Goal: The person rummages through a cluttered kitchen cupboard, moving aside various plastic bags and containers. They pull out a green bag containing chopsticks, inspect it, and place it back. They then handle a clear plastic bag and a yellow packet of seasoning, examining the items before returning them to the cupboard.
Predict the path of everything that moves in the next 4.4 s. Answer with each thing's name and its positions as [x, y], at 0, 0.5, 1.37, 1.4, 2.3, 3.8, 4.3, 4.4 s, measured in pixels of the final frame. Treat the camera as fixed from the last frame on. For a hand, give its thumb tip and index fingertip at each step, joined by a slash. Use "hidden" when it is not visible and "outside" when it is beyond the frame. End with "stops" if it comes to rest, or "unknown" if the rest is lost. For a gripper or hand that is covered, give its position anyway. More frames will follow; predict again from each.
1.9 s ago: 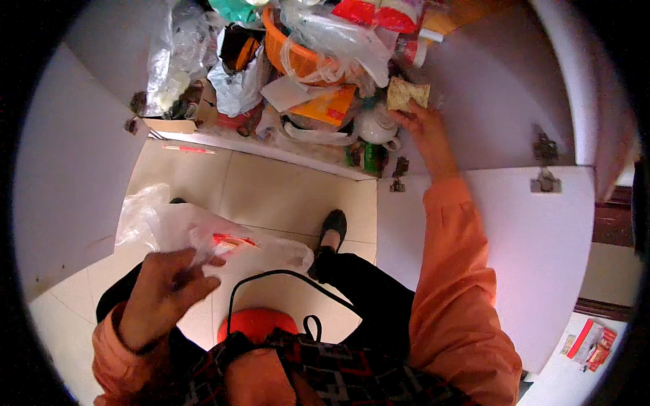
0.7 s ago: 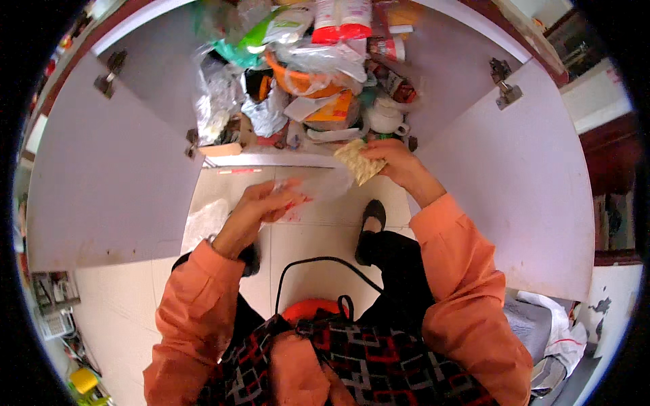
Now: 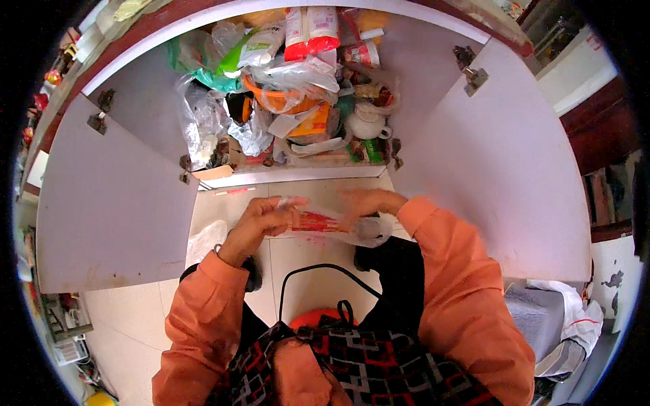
clear plastic bag with red print: [330, 225] [287, 214] [301, 237] [301, 236] [275, 251] [269, 231] [363, 171] [383, 143]
left hand: [290, 216]/[305, 205] [234, 191]/[242, 175] [284, 209]/[291, 204] [285, 205]/[293, 197] [74, 246]/[106, 182] [278, 228]/[296, 218] [322, 191]/[323, 185] [318, 191]/[317, 181]
right hand: [344, 220]/[339, 201] [335, 195]/[337, 200] [332, 184]/[339, 175] [336, 186]/[347, 175] [308, 226]/[292, 215] [287, 254]/[298, 209] [358, 190]/[354, 182] [380, 165]/[375, 157]

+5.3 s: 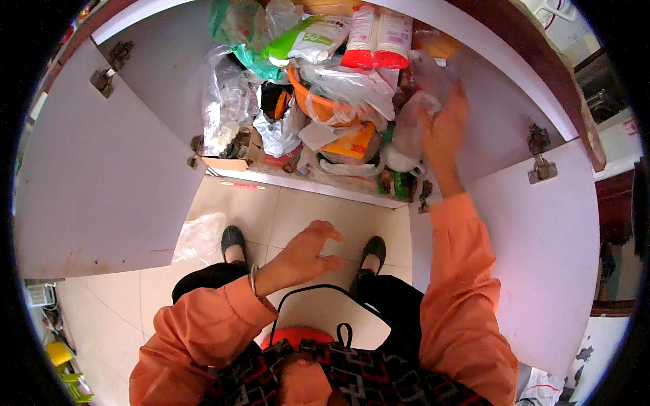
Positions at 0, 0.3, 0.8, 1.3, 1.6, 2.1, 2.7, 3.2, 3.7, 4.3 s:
clear plastic bag with red print: [414, 124] [418, 111] [414, 104] [417, 120] stops
crumpled translucent plastic bag: [350, 91] [350, 91] [350, 91] [350, 91] [347, 84] [370, 68] [367, 61] [380, 65] [376, 70] [353, 71]
left hand: [340, 263]/[339, 240] [339, 260]/[337, 242] [341, 259]/[340, 244] [341, 254]/[341, 239] [341, 242]/[341, 227] [338, 210]/[332, 200] [327, 201]/[325, 189] [330, 196]/[327, 186] [335, 201]/[331, 188] [328, 192]/[326, 182]
right hand: [418, 107]/[440, 94] [371, 163]/[372, 146] [410, 115]/[414, 104] [438, 116]/[437, 107] [349, 101]/[349, 82] [401, 42]/[400, 40] [408, 37]/[407, 21] [415, 27]/[419, 15] [341, 113]/[328, 93] [363, 73]/[365, 32]

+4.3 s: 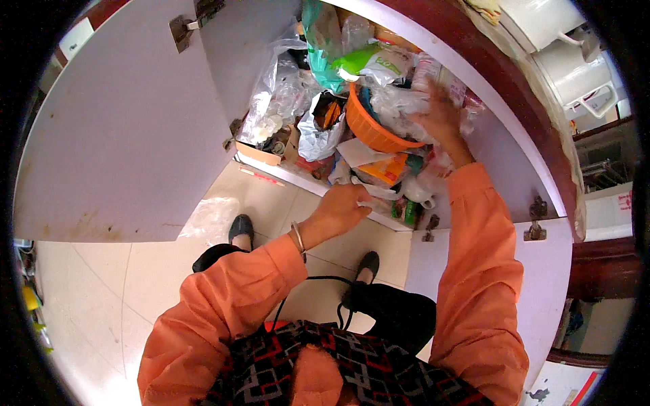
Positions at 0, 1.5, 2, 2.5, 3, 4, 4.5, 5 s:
red and white pack of paper cups: [437, 77] [429, 96] [492, 132] [482, 121] [460, 126] stops
green and white pack of paper cups: [376, 64] [376, 64] [376, 64] [376, 64] [376, 64] [373, 64] [480, 119] [461, 112]
crumpled translucent plastic bag: [406, 108] [411, 127] stops
left hand: [365, 210]/[364, 201] [362, 214]/[360, 204] [361, 217]/[360, 208] [366, 219]/[365, 209] [366, 226]/[366, 214] [364, 211]/[364, 198] [360, 217]/[361, 205] [358, 221]/[362, 213]
right hand: [413, 112]/[427, 78] [436, 95]/[437, 95] [513, 141]/[507, 130] [468, 123]/[468, 123] [436, 143]/[435, 145] [393, 72]/[393, 67] [480, 119]/[488, 104] [479, 109]/[480, 93]

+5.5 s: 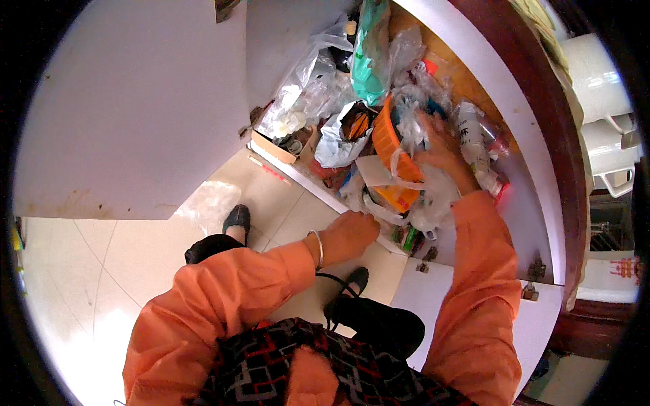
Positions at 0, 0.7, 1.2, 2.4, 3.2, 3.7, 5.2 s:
crumpled translucent plastic bag: [429, 162] [460, 161] [442, 153] [455, 138] [455, 141] stops
sleeve of clear plastic cups: [493, 137] [480, 113] [479, 115] [464, 102] stops
left hand: [358, 240]/[362, 234] [364, 240]/[367, 232] [365, 228]/[372, 215] [363, 230]/[369, 217] [365, 226]/[369, 216] [364, 232]/[370, 221] [364, 232]/[369, 227]
right hand: [425, 145]/[428, 112] [482, 136]/[484, 121] [483, 137]/[496, 116] [439, 158]/[436, 145] [435, 145]/[434, 136] [422, 127]/[423, 120] [433, 126]/[433, 119]

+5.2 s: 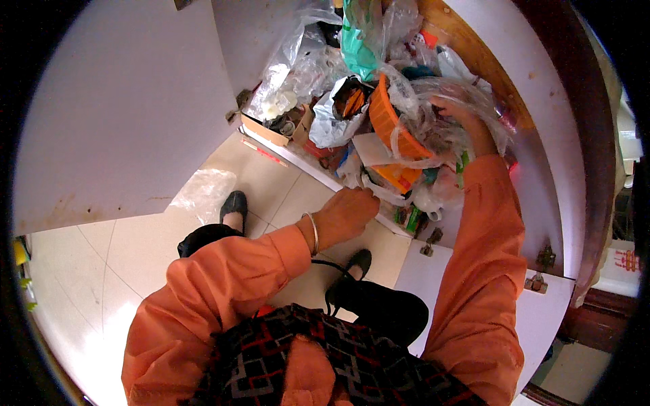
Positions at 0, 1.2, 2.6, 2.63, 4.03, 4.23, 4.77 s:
crumpled translucent plastic bag: [452, 117] [448, 113] [418, 115] [415, 113] [433, 265] stops
green and white zip bag: [362, 39] [362, 39] [362, 39] [362, 39] [411, 42] [416, 88] [375, 260]
left hand: [359, 215]/[365, 210] [356, 224]/[361, 214] [350, 224]/[358, 214] [351, 224]/[359, 215] [364, 147]/[349, 136] [337, 123]/[343, 128] [306, 229]/[323, 198]
right hand: [432, 100]/[433, 92] [443, 128]/[442, 124] [423, 134]/[422, 123] [425, 134]/[425, 123] [451, 72]/[451, 72] [448, 137]/[453, 129] [400, 313]/[419, 284]

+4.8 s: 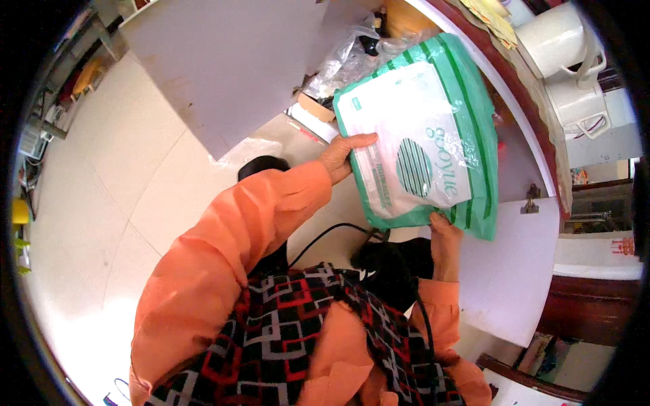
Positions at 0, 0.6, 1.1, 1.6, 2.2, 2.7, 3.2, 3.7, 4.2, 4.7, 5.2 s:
green and white zip bag: [421, 137] [387, 183] [348, 232] [324, 260] [331, 249] hidden hidden hidden hidden [351, 156] [399, 162]
bundle of wrapped chopsticks: hidden hidden hidden hidden hidden hidden [303, 137] [354, 165] [285, 163] [282, 157] hidden
left hand: [375, 134]/[379, 128] [338, 165]/[359, 145] unknown
right hand: [435, 214]/[444, 196] [458, 286]/[466, 247] [463, 278]/[459, 272] [467, 290]/[456, 279] [470, 283]/[460, 274] [454, 351]/[472, 320] [332, 158]/[332, 115] [318, 104]/[308, 73] [270, 90]/[282, 78] [312, 143]/[301, 119] [468, 238]/[440, 184]

